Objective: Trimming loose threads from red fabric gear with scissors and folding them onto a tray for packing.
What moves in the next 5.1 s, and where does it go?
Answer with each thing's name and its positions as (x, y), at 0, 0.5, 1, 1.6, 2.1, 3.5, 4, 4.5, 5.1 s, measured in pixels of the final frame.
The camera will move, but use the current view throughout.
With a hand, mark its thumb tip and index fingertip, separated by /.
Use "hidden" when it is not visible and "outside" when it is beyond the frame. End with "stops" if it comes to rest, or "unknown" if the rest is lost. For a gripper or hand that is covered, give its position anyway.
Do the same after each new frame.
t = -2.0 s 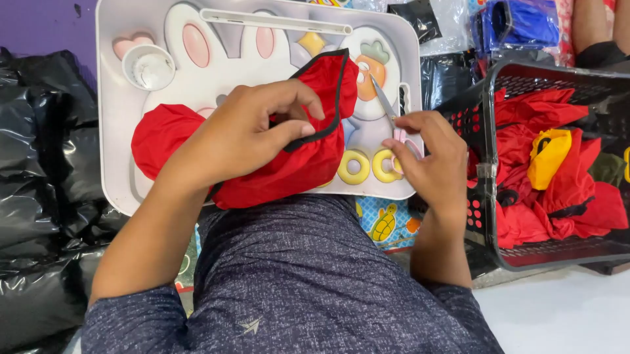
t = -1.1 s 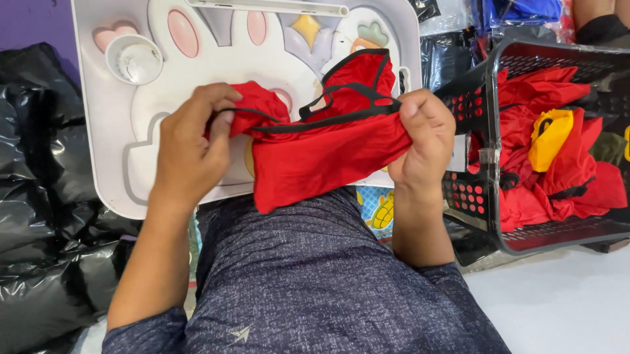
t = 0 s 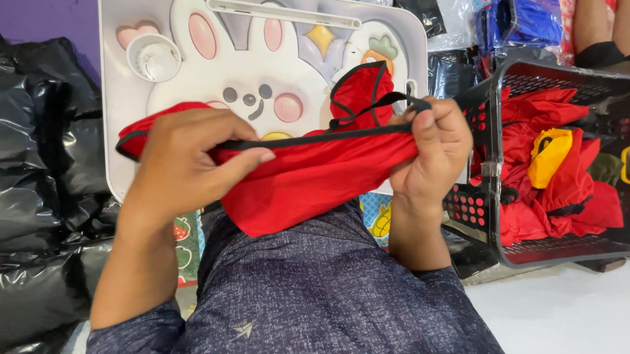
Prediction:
red fabric cover with black trim: (300, 167) (287, 170) (289, 186) (308, 170) (303, 162) (283, 161) (286, 151) (288, 159) (303, 179)
left hand: (268, 150)/(252, 151) (163, 153)/(175, 177) (271, 162)/(280, 168) (188, 146)/(201, 156) (213, 133)/(215, 148) (297, 135)/(298, 137) (241, 128)/(238, 144) (217, 125)/(207, 137) (302, 142)/(308, 125)
right hand: (425, 113)/(422, 117) (431, 83)/(427, 97) (312, 141)/(312, 143) (417, 114)/(405, 124) (374, 98)/(366, 102) (361, 142)/(363, 97) (394, 118)/(382, 130) (444, 100)/(428, 112) (327, 135)/(327, 129)

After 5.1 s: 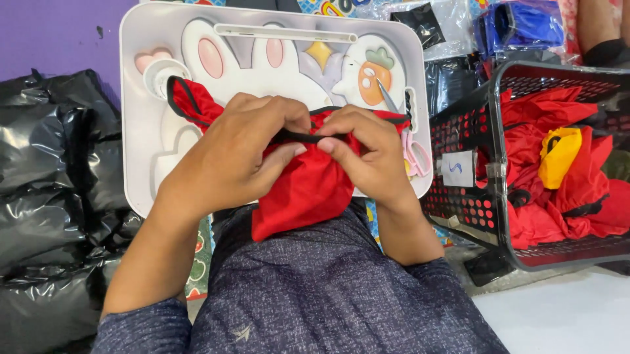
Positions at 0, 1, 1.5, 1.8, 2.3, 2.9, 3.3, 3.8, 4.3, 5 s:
red fabric cover with black trim: (300, 182) (326, 174) (313, 172) (316, 177) (324, 181) (328, 171) (331, 162) (315, 160) (311, 163) (310, 167)
pink-handled scissors: (406, 138) (406, 138) (406, 138) (406, 138) (406, 138) (406, 138) (406, 138) (403, 131) (452, 125) (397, 143)
left hand: (297, 147)/(301, 130) (318, 119)/(324, 104) (307, 106)/(329, 112) (314, 116)/(319, 83) (310, 126)/(311, 97) (321, 122)/(331, 118) (326, 114)/(325, 104) (320, 100)/(312, 94) (311, 97)/(308, 91) (315, 106)/(312, 97)
right hand: (321, 140)/(322, 134) (357, 116)/(359, 114) (333, 116)/(338, 118) (326, 123)/(330, 123) (321, 121)/(320, 116) (345, 122)/(340, 123) (414, 109)/(402, 124) (405, 160)/(419, 155) (448, 157)/(446, 144) (382, 203)/(402, 165)

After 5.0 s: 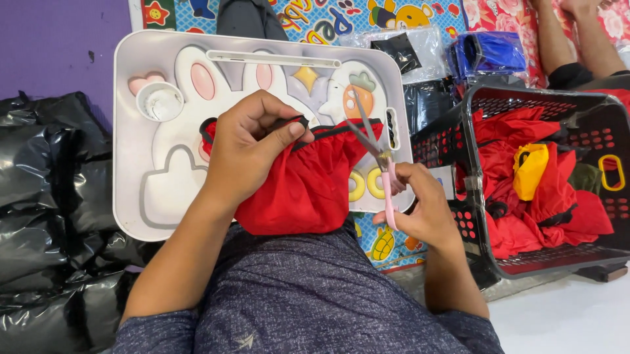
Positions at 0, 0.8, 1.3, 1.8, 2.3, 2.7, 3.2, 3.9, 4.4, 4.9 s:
red fabric cover with black trim: (300, 182) (301, 186) (303, 186) (302, 191) (301, 191) (300, 191) (303, 178) (302, 173) (312, 175) (310, 179)
pink-handled scissors: (382, 159) (361, 168) (385, 156) (351, 166) (348, 167) (363, 158) (417, 133) (392, 156) stops
left hand: (304, 125)/(302, 117) (311, 141)/(310, 134) (308, 137)/(308, 130) (320, 137)/(322, 130) (320, 140)/(320, 130) (315, 139)/(314, 129) (283, 121)/(289, 113) (283, 151)/(278, 132) (304, 171)/(301, 159) (299, 172)/(304, 129)
right hand: (369, 216)/(387, 180) (366, 205)/(376, 187) (366, 203)/(384, 180) (354, 205)/(366, 186) (345, 208)/(359, 187) (352, 202)/(365, 182) (405, 172)/(420, 163) (396, 190)/(404, 181) (314, 166)/(318, 159) (333, 156)/(324, 156)

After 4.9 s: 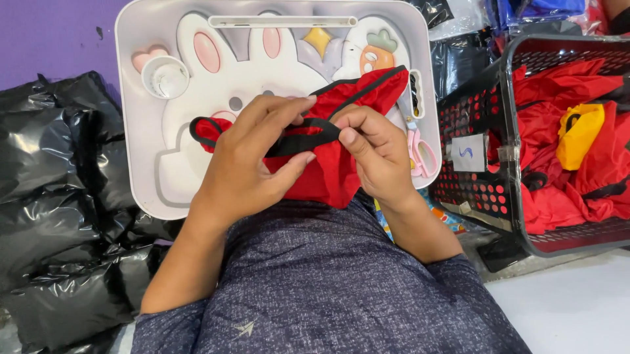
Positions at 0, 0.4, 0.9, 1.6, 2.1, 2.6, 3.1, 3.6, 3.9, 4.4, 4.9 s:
red fabric cover with black trim: (320, 157) (328, 153) (325, 146) (320, 144) (308, 154) (284, 143) (270, 122) (277, 113) (276, 86) (198, 34) (268, 44)
left hand: (308, 151)/(311, 102) (261, 125)/(268, 127) (267, 111)/(247, 99) (179, 148)/(178, 158) (23, 161)/(73, 184) (21, 128)/(67, 174) (133, 125)/(140, 60) (152, 119)/(137, 20) (196, 120)/(162, 6) (37, 200)/outside outside
right hand: (345, 131)/(336, 131) (390, 112)/(385, 117) (369, 116)/(357, 129) (416, 88)/(424, 90) (414, 108)/(406, 106) (411, 89)/(406, 90) (402, 83)/(394, 89) (383, 84)/(391, 54) (302, 154)/(322, 131) (334, 100)/(340, 77) (417, 64)/(423, 55)

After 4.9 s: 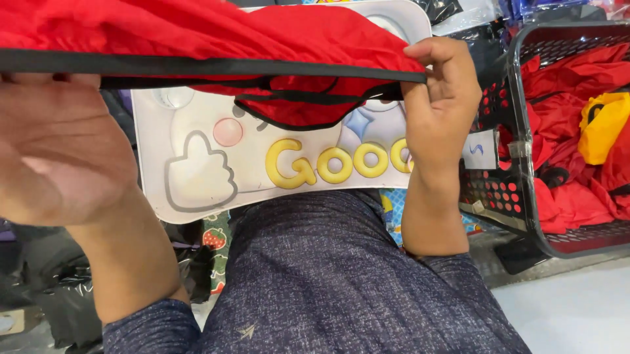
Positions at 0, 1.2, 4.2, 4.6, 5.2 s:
red fabric cover with black trim: (246, 54) (239, 89) (296, 73) (326, 53) (269, 83)
pink-handled scissors: (418, 133) (418, 133) (418, 133) (418, 133) (420, 156)
left hand: outside (10, 79)/(35, 99) (130, 147)/(142, 127) unknown
right hand: (406, 64)/(410, 54) (401, 95)/(403, 87) (510, 132)/(466, 109) (591, 60)/(581, 47) (409, 162)/(442, 133)

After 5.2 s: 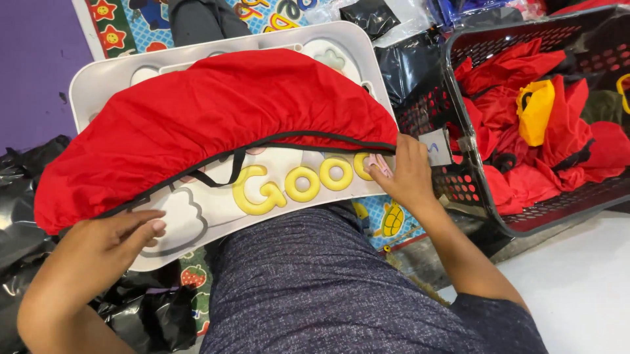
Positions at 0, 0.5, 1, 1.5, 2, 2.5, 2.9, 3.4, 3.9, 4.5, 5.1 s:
red fabric cover with black trim: (222, 113) (210, 113) (205, 110) (208, 92) (205, 83) (193, 84) (215, 95) (204, 97) (189, 88) (193, 95) (198, 93)
pink-handled scissors: (380, 162) (402, 136) hidden hidden hidden hidden hidden hidden hidden hidden hidden
left hand: (154, 225)/(162, 218) (222, 164)/(216, 136) (216, 161)/(207, 133) (187, 124)/(183, 105) (202, 119)/(200, 111) (204, 132)/(201, 113) (185, 129)/(182, 113) (176, 143)/(149, 145) (184, 126)/(177, 128) (211, 151)/(203, 143) (216, 139)/(201, 110)
right hand: (372, 169)/(397, 137) (407, 159)/(417, 139) (365, 183)/(378, 167) (379, 210)/(393, 200) (398, 175)/(406, 164) (416, 114)/(414, 102) (368, 142)/(364, 136) (375, 127)/(374, 119) (256, 125)/(257, 105) (241, 92)/(245, 91) (255, 79)/(256, 79)

